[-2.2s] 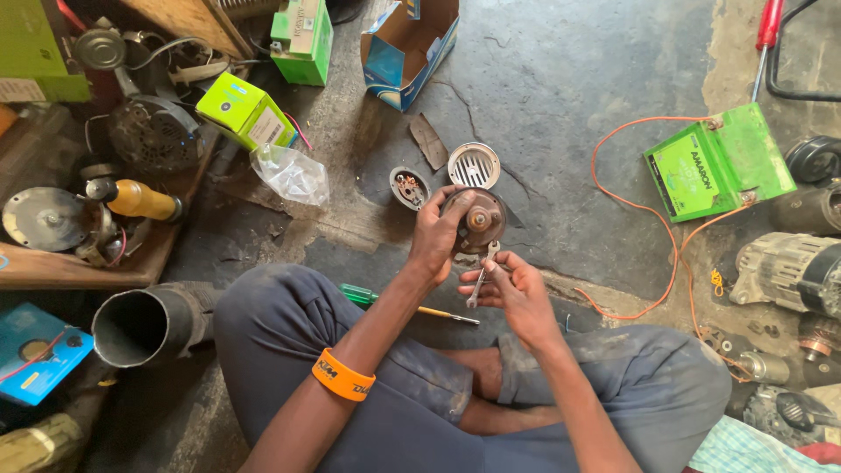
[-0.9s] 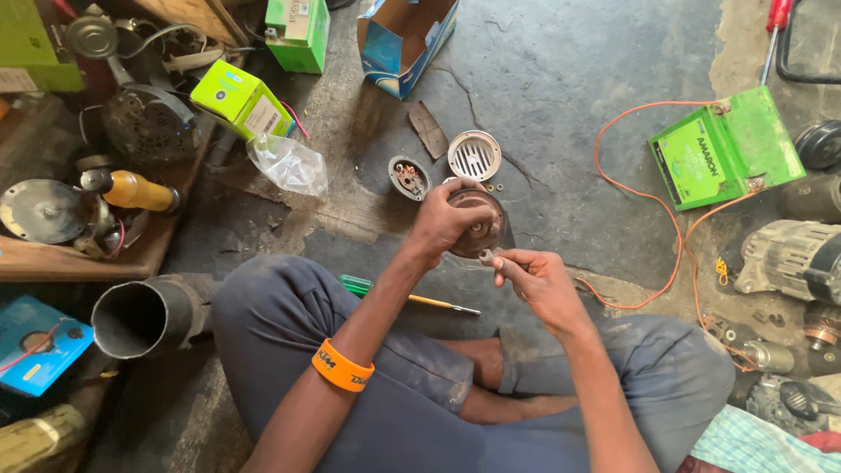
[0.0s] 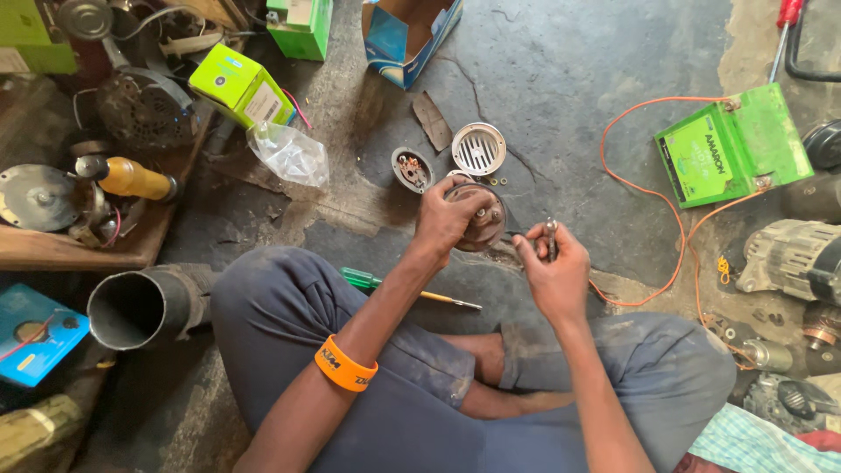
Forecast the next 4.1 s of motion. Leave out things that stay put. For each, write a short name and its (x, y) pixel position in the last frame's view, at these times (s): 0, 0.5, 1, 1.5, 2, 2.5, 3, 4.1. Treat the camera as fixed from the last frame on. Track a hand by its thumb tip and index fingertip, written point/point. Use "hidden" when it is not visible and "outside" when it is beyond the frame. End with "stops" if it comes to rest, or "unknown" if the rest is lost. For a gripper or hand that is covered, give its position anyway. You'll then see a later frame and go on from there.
rusty round horn housing: (476, 217) (477, 217) (481, 215) (488, 212) (502, 210) stops
small steel wrench: (551, 239) (516, 249) (528, 250) (529, 250) (549, 250) stops
left hand: (490, 198)/(481, 189) (494, 202)/(479, 191) (496, 196)/(483, 187) (504, 199)/(490, 182) (510, 207)/(518, 196) (517, 218)/(521, 194) (512, 205)/(521, 198) (515, 208)/(521, 200)
right hand: (512, 240)/(524, 242) (493, 247)/(498, 246) (497, 246)/(503, 245) (502, 245)/(507, 242) (524, 239)/(530, 233) stops

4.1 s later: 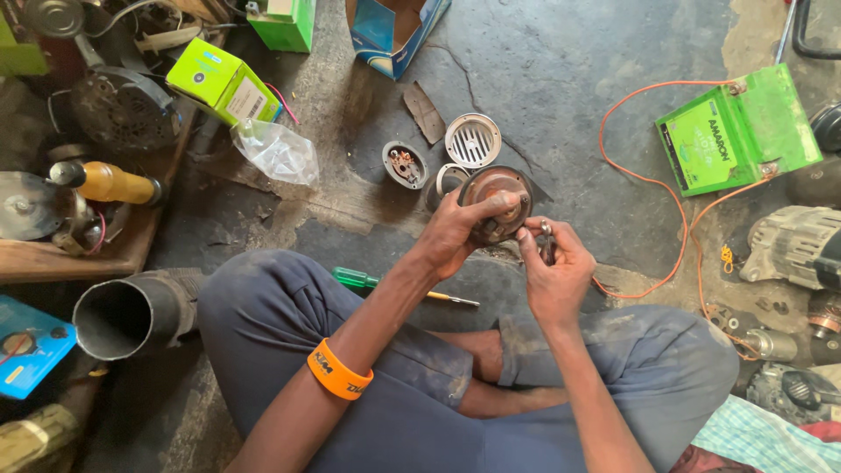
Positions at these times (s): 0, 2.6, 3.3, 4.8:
rusty round horn housing: (497, 204) (511, 213) (500, 211) (501, 213)
left hand: (508, 200)/(515, 192) (530, 203)/(522, 190) (513, 206)/(515, 196) (514, 209)/(515, 197)

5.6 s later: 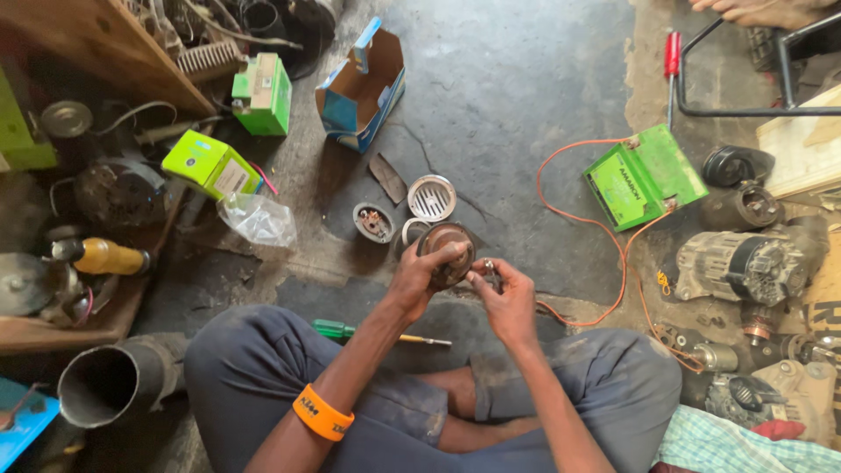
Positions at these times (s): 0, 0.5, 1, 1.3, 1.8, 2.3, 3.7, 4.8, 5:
rusty round horn housing: (445, 255) (446, 255) (447, 255) (446, 255) (446, 254) (442, 256) (464, 258) (460, 261) (466, 267)
small steel wrench: (493, 275) (493, 275) (493, 275) (495, 276) (497, 274) (503, 296) (506, 268) (506, 284) (505, 299)
left hand: (456, 249)/(458, 240) (456, 248)/(457, 239) (457, 248)/(457, 240) (459, 248)/(456, 238) (459, 248)/(455, 235) (454, 249)/(452, 240) (438, 237)/(454, 239) (450, 234)/(455, 240) (457, 243)/(455, 245)
right hand: (470, 275)/(472, 267) (469, 275)/(472, 268) (471, 276)/(472, 268) (470, 276)/(472, 270) (477, 273)/(477, 266) (497, 303)/(494, 297) (488, 272)/(489, 273) (492, 274)/(490, 273) (510, 266)/(491, 272)

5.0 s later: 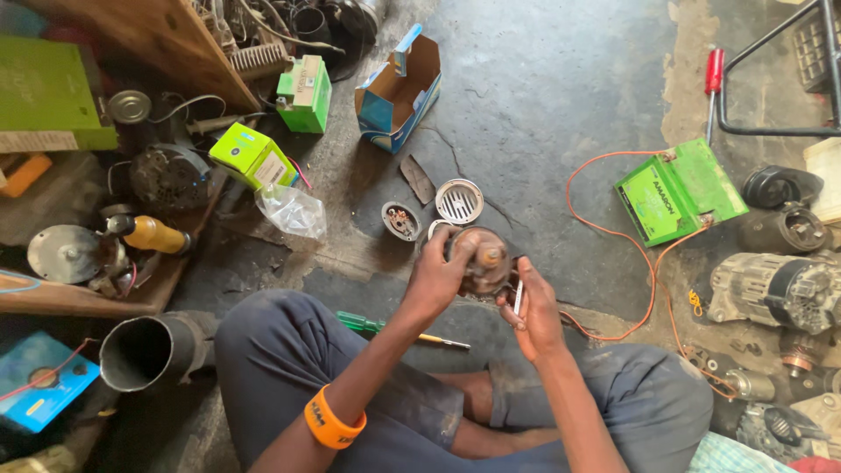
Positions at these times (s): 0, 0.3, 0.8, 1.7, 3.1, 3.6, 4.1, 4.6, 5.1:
rusty round horn housing: (481, 261) (497, 300) (491, 309) (442, 295) (481, 308) (482, 310) (483, 304) (455, 291) (458, 281)
left hand: (473, 237)/(471, 240) (442, 287)/(431, 260) (439, 366)/(404, 320) (469, 313)/(435, 247) (492, 336)/(476, 279) (492, 331)/(475, 279) (490, 321)/(473, 269) (425, 262)/(465, 270) (431, 248)/(467, 261)
right hand: (525, 263)/(506, 268) (534, 262)/(503, 267) (519, 273)/(493, 281) (463, 330)/(461, 310) (522, 302)/(484, 287) (520, 299)/(482, 285) (525, 296)/(484, 281) (532, 291)/(488, 279) (541, 292)/(507, 277)

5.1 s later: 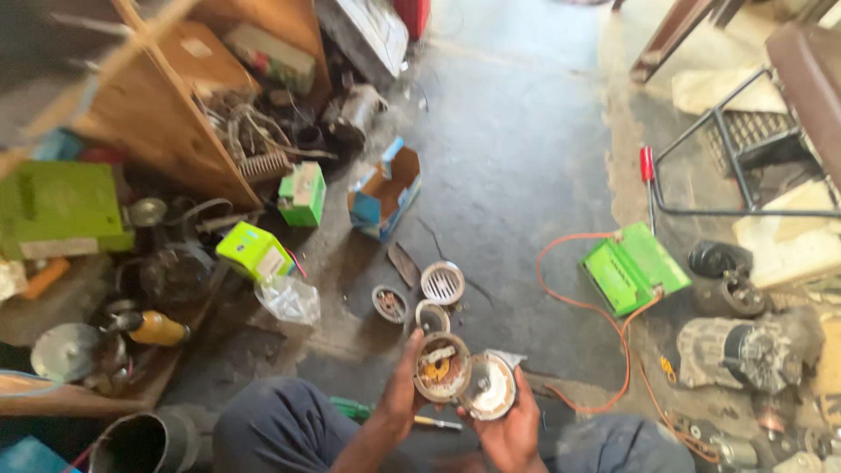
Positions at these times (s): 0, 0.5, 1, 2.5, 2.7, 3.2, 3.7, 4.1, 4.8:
rusty round horn housing: (442, 367) (429, 356) (431, 353) (454, 331) (460, 337) (466, 342) (469, 343) (470, 348) (471, 353)
black horn half with silver diaphragm: (489, 386) (490, 386) (487, 381) (486, 391) (487, 394) (487, 397) (486, 398) (488, 401) (489, 405)
left hand: (414, 336)/(448, 347) (402, 328)/(432, 335) (404, 325)/(432, 335) (415, 307)/(451, 309) (421, 311)/(456, 311) (429, 317)/(465, 325) (429, 319)/(464, 328) (430, 321)/(465, 326) (435, 324)/(470, 329)

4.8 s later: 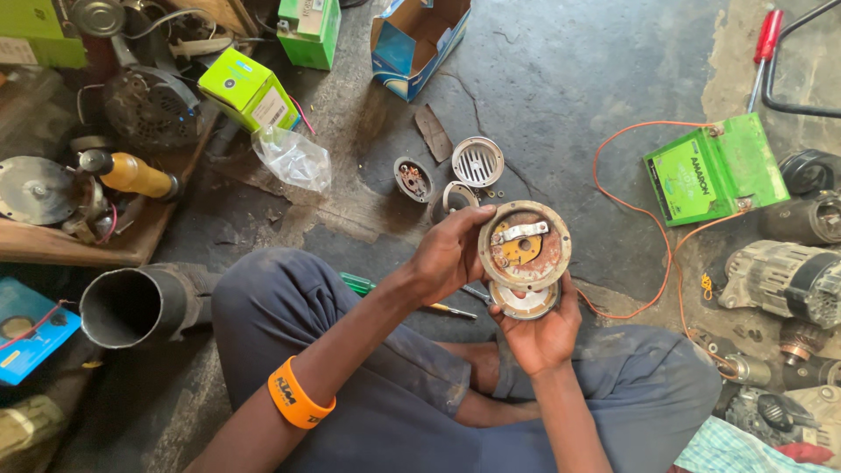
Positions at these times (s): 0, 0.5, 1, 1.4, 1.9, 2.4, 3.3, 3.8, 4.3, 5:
rusty round horn housing: (524, 244) (525, 240) (523, 238) (519, 235) (483, 227) (448, 255) (472, 262) (428, 261) (445, 247) (432, 228)
black horn half with silver diaphragm: (524, 297) (527, 292) (530, 290) (532, 288) (534, 286) (537, 287) (548, 287) (549, 283) (542, 270) (539, 261)
left hand: (488, 205)/(528, 216) (486, 206)/(524, 216) (485, 204)/(522, 213) (483, 201)/(516, 213) (464, 191)/(490, 202) (470, 238)/(452, 243) (460, 250)/(479, 248) (435, 244)/(431, 239) (473, 213)/(468, 199) (528, 258)/(536, 250)
right hand: (568, 271)/(529, 250) (572, 273)/(532, 254) (575, 273)/(533, 254) (578, 271)/(529, 253) (581, 273)/(529, 255) (582, 273)/(530, 257) (592, 273)/(542, 255) (591, 273)/(543, 252) (581, 254)/(531, 246) (570, 238)/(529, 220)

